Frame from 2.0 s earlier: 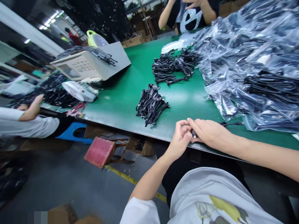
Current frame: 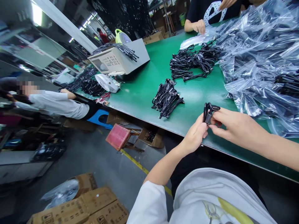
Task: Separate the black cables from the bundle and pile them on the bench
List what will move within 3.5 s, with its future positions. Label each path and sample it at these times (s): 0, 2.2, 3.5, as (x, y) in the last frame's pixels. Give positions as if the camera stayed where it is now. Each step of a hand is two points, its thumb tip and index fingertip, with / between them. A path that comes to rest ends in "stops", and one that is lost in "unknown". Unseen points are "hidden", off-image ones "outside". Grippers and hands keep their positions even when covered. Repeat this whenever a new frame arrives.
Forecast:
coiled black USB cable: (208, 114) (196, 113) (208, 113)
left hand: (208, 120)/(213, 113) (194, 117)/(198, 107) (210, 119)/(215, 114)
right hand: (213, 125)/(217, 128) (207, 120)/(209, 120) (214, 130)/(213, 133)

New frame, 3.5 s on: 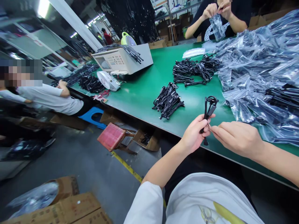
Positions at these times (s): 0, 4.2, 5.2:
coiled black USB cable: (208, 116) (188, 147) (190, 142)
left hand: (211, 121)/(215, 117) (185, 155)/(192, 158) (188, 147)/(197, 151)
right hand: (213, 132)/(212, 135) (190, 154)/(201, 160) (188, 123)/(191, 134)

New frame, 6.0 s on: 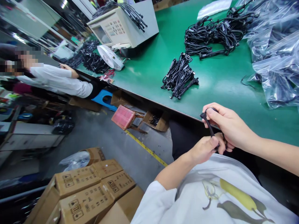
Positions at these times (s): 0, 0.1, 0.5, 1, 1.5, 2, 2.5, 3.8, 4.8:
coiled black USB cable: (210, 128) (212, 132) (216, 149) (216, 142) (224, 134) (222, 131) (216, 133) (210, 146) (214, 107)
left hand: (212, 136)/(217, 154) (209, 139)/(211, 157) (211, 157)/(212, 176) (211, 144)/(216, 163) (222, 143)/(225, 142) (233, 151)/(230, 144) (227, 148)/(224, 145) (223, 135)/(220, 145) (215, 110)/(217, 101)
right hand: (203, 108)/(204, 115) (207, 113)/(211, 123) (214, 138)/(219, 142) (212, 119)/(220, 129) (214, 106)/(216, 118) (216, 100)/(220, 110) (217, 120)/(211, 125) (218, 135)/(225, 138) (224, 96)/(226, 103)

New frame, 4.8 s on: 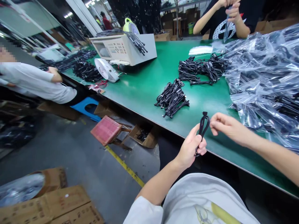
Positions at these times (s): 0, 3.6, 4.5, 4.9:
coiled black USB cable: (202, 129) (198, 121) (223, 124) (221, 126)
left hand: (203, 133)/(205, 124) (211, 140)/(213, 129) (217, 133)/(215, 137) (219, 131)/(214, 127)
right hand: (210, 121)/(212, 126) (191, 132)/(195, 137) (220, 128)/(218, 127) (218, 126)/(216, 123)

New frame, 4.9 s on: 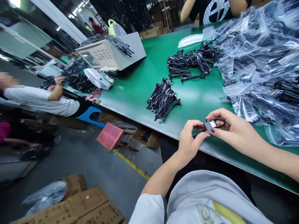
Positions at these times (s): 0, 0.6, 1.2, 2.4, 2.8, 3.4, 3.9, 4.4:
coiled black USB cable: (210, 126) (232, 109) (227, 120) (216, 131) (212, 134) (219, 120) (228, 117) (231, 114)
coiled black USB cable: hidden hidden (184, 115) (196, 118) (194, 122) (209, 121) (216, 117) (223, 117)
left hand: (208, 132)/(204, 126) (179, 113)/(175, 104) (184, 111)/(182, 104) (188, 115)/(190, 114) (188, 114)/(191, 117) (204, 130)/(202, 124) (214, 142)/(205, 136) (199, 132)/(197, 128)
right hand: (206, 128)/(205, 123) (217, 105)/(226, 115) (207, 119)/(200, 119) (201, 127)/(207, 141) (198, 134)/(204, 148) (205, 117)/(204, 119) (216, 110)/(211, 112) (211, 114)/(211, 114)

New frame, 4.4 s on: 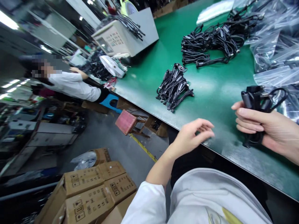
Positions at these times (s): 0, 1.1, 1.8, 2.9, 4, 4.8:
coiled black USB cable: (264, 112) (240, 130) (238, 127) (250, 115) stops
coiled black USB cable: (250, 115) (229, 129) (228, 127) (237, 119) stops
coiled black USB cable: (182, 100) (214, 123) (213, 119) (227, 123) stops
left hand: (212, 130)/(210, 124) (218, 120)/(209, 117) (213, 115)/(208, 114) (221, 145)/(216, 140) (223, 147)/(216, 141) (219, 143)/(215, 140)
right hand: (232, 110)/(231, 110) (215, 133)/(216, 131) (214, 133)/(220, 133) (219, 121)/(229, 118) (219, 119)/(228, 119) (219, 119)/(226, 120)

